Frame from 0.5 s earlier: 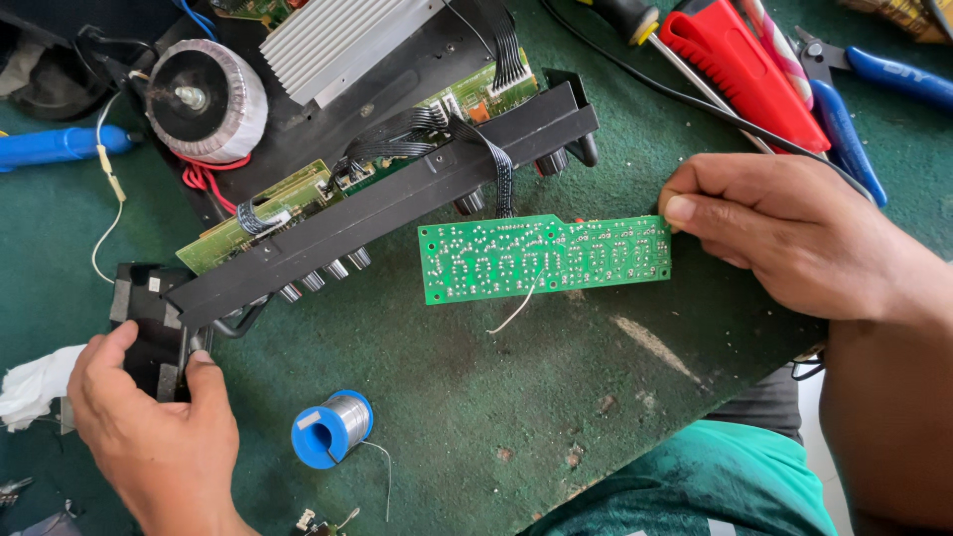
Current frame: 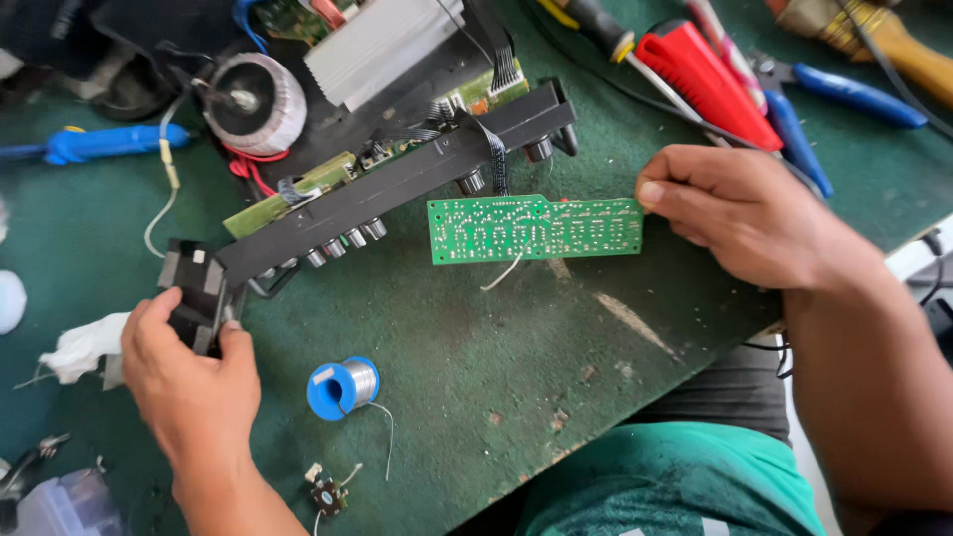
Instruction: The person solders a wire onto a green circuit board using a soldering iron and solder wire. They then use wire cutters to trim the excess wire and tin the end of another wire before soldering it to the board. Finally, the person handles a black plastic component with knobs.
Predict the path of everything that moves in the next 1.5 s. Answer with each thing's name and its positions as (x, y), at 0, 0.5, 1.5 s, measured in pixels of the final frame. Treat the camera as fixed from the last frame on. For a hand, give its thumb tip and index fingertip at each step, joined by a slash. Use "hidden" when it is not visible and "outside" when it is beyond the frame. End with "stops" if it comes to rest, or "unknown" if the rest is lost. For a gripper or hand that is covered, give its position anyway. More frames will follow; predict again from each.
green circuit board: (536, 229) (524, 214) (519, 225)
small black plastic box with gray pads: (194, 295) (172, 329) (172, 329)
left hand: (228, 331)/(167, 298) (469, 323)/(452, 311) (490, 275)/(439, 252)
right hand: (642, 190)/(653, 223) (630, 183)/(631, 205) (616, 216)/(598, 164)

